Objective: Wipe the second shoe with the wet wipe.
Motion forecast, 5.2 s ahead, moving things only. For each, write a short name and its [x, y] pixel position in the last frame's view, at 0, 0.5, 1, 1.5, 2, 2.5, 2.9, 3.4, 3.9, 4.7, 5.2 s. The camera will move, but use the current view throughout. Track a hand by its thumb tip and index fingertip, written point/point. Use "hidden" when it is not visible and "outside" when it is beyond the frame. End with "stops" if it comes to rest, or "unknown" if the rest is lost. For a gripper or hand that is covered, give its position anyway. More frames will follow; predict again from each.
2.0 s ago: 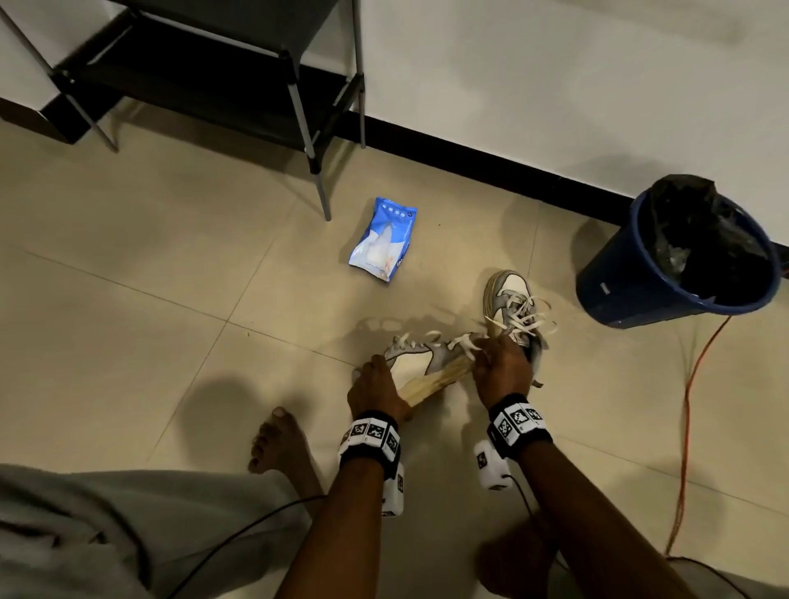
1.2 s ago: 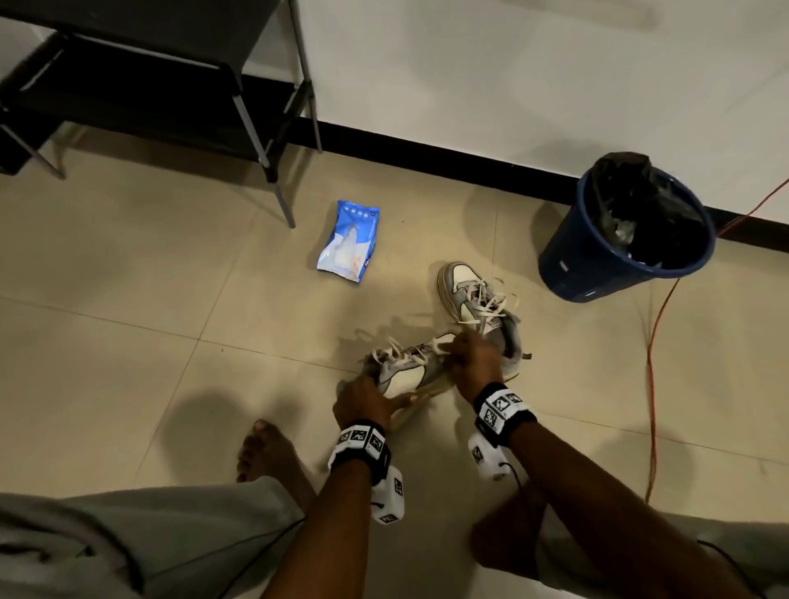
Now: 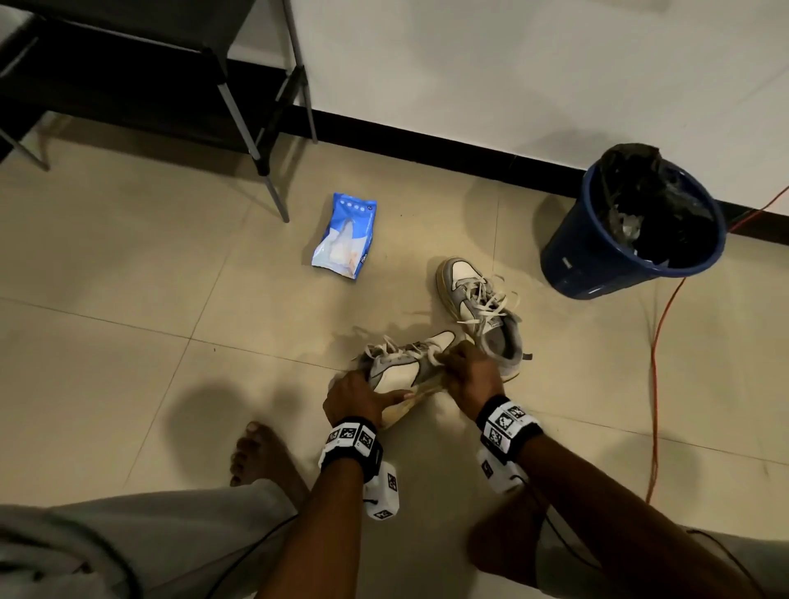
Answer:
grey and white sneaker: [404, 371] [402, 366] [396, 359] [398, 358] [411, 381] [398, 382] [403, 365] [423, 378] [427, 363] [426, 354] [431, 359]
white wet wipe: [435, 354] [457, 336] [420, 364] [453, 319] [467, 364] [436, 388] [446, 393] [470, 368] [478, 348] [494, 334] [509, 340]
left hand: [417, 390]/[374, 384] [410, 379]/[366, 371] [403, 366]/[359, 370] [403, 364]/[360, 375] [410, 407]/[384, 380] [412, 397]/[396, 385] [414, 372]/[402, 368] [435, 381]/[419, 378] [448, 374]/[427, 364] [445, 378]/[417, 384] [437, 379]/[405, 377]
right hand: [450, 376]/[441, 362] [466, 356]/[459, 347] [444, 389]/[434, 373] [463, 337]/[460, 320] [478, 372]/[476, 362] [435, 399]/[433, 391] [455, 405]/[443, 391] [473, 393]/[469, 374] [483, 375]/[484, 361] [496, 335]/[494, 334] [512, 343]/[510, 337]

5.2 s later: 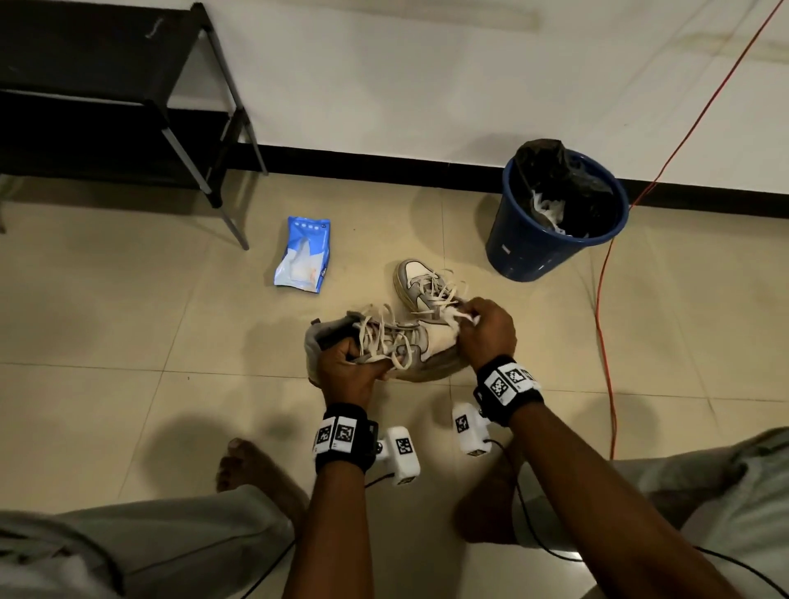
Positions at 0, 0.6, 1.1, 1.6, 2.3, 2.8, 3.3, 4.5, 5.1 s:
grey and white sneaker: [388, 345] [382, 353] [354, 364] [337, 365] [344, 356] [383, 345] [362, 364] [358, 363] [357, 360]
white wet wipe: [455, 317] [438, 325] [410, 337] [391, 363] [388, 363] [423, 338] [382, 377] [373, 380] [373, 381]
left hand: [395, 361]/[367, 365] [390, 355]/[325, 324] [427, 389]/[392, 350] [410, 385]/[392, 355] [409, 372]/[395, 344] [409, 372]/[384, 336] [395, 413]/[372, 366] [373, 415]/[356, 376] [382, 403]/[365, 370]
right hand: [457, 319]/[455, 315] [442, 325]/[441, 323] [422, 337]/[418, 329] [400, 370]/[394, 361] [401, 372]/[389, 364] [435, 342]/[430, 329] [403, 386]/[390, 371] [381, 390]/[376, 377] [382, 386]/[378, 373]

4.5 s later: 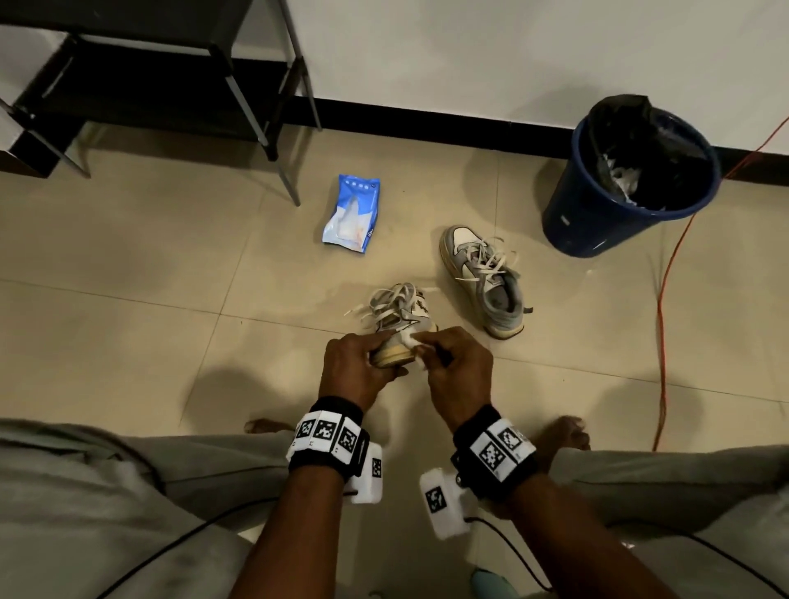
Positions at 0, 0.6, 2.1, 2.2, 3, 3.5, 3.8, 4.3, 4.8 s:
grey and white sneaker: [399, 321] [399, 317] [380, 325] [380, 325] [386, 314] [377, 322] [403, 337] [397, 332] [386, 341]
white wet wipe: [413, 338] [413, 339] [386, 325] [399, 314] [404, 325] [399, 337] [402, 326] [381, 332] [400, 309]
left hand: [410, 372]/[396, 333] [420, 362]/[406, 328] [370, 351]/[342, 309] [375, 352]/[344, 308] [373, 309]/[354, 311] [379, 345]/[342, 350] [391, 375]/[382, 354] [395, 359]/[378, 341] [393, 361]/[364, 348]
right hand: [420, 349]/[416, 336] [421, 345]/[418, 332] [398, 333]/[390, 319] [408, 324]/[402, 308] [408, 338]/[408, 324] [403, 350]/[400, 337] [414, 337]/[404, 328] [386, 348]/[382, 341] [417, 324]/[408, 317]

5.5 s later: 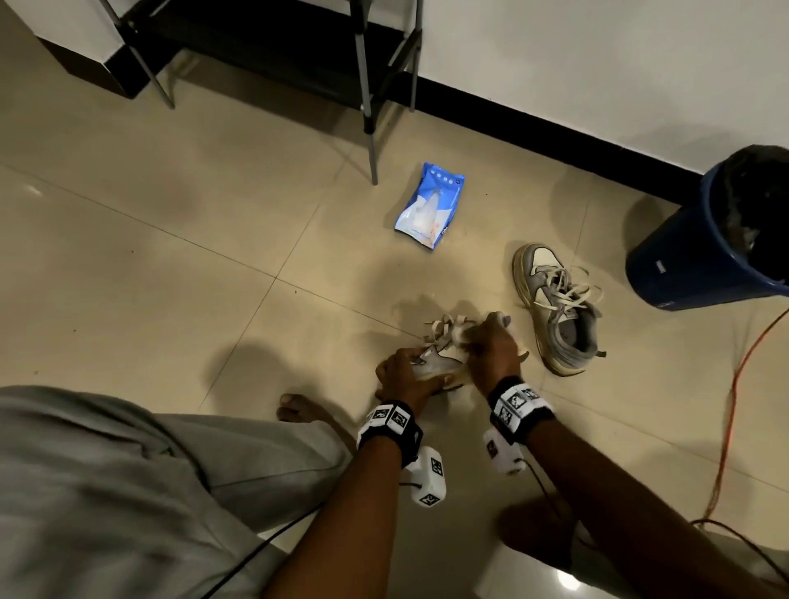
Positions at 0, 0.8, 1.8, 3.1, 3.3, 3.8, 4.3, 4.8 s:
grey and white sneaker: [445, 353] [459, 356] [459, 357] [468, 347] stops
white wet wipe: [460, 335] [491, 330] [484, 352] [427, 368] [486, 360] [469, 369] [451, 373] [493, 354]
left hand: [451, 378]/[423, 354] [445, 378]/[430, 353] [432, 361]/[427, 356] [429, 350]/[431, 352] [424, 348]/[424, 348] [424, 349]/[427, 346] [427, 350]/[428, 345] [489, 372]/[447, 332]
right hand: [473, 350]/[469, 342] [507, 355]/[501, 334] [493, 368]/[488, 357] [448, 385]/[434, 378] [504, 379]/[495, 364] [487, 395]/[473, 382] [468, 393]/[454, 383] [488, 373]/[487, 360]

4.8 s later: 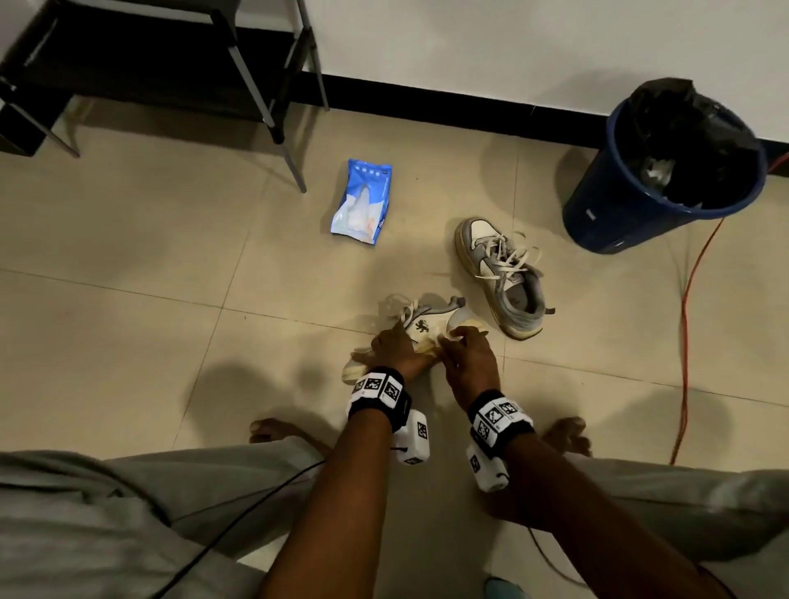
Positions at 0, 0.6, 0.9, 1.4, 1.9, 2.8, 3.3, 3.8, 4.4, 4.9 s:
white wet wipe: [445, 336] [447, 307] [442, 315] [467, 330] [443, 341] [465, 320] [449, 315] [449, 319] [465, 337] [488, 330]
left hand: [443, 355]/[399, 324] [438, 358]/[391, 325] [441, 360]/[392, 327] [440, 364]/[393, 329] [441, 360]/[393, 326] [441, 363]/[392, 327] [439, 361]/[392, 326] [440, 363]/[392, 327] [441, 362]/[392, 326] [468, 359]/[438, 299]
right hand: [443, 355]/[441, 343] [447, 320]/[448, 317] [458, 323]/[452, 325] [467, 335]/[469, 326] [451, 353]/[441, 336] [475, 326]/[472, 319] [459, 324]/[453, 314] [458, 318]/[455, 315] [474, 349]/[469, 341] [493, 335]/[494, 329]

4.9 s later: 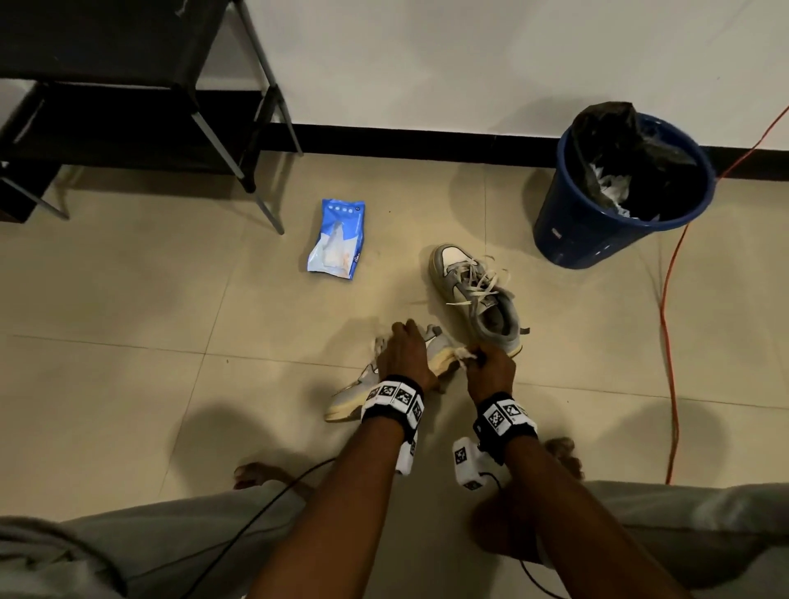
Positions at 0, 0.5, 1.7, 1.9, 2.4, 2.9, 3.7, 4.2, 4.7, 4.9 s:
grey and white sneaker: [388, 373] [426, 345] [423, 354] [429, 359] [429, 361] [430, 358] [436, 358] [430, 355] [432, 360] [431, 363]
white wet wipe: [464, 354] [460, 336] [431, 375] [463, 345] [437, 362] [432, 357] [448, 328] [433, 347] [441, 324] [432, 333]
left hand: [445, 386]/[412, 328] [442, 391]/[409, 337] [455, 394]/[414, 344] [462, 405]/[423, 344] [465, 392]/[432, 344] [468, 388]/[433, 336] [470, 403]/[432, 336] [466, 390]/[428, 337] [468, 406]/[425, 337] [469, 408]/[431, 339]
right hand: [469, 359]/[470, 353] [468, 341]/[466, 331] [444, 392]/[439, 381] [469, 357]/[464, 346] [443, 380]/[443, 372] [435, 370]/[436, 364] [468, 336]/[456, 328] [440, 367]/[440, 353] [453, 330]/[444, 322] [444, 338]/[435, 327]

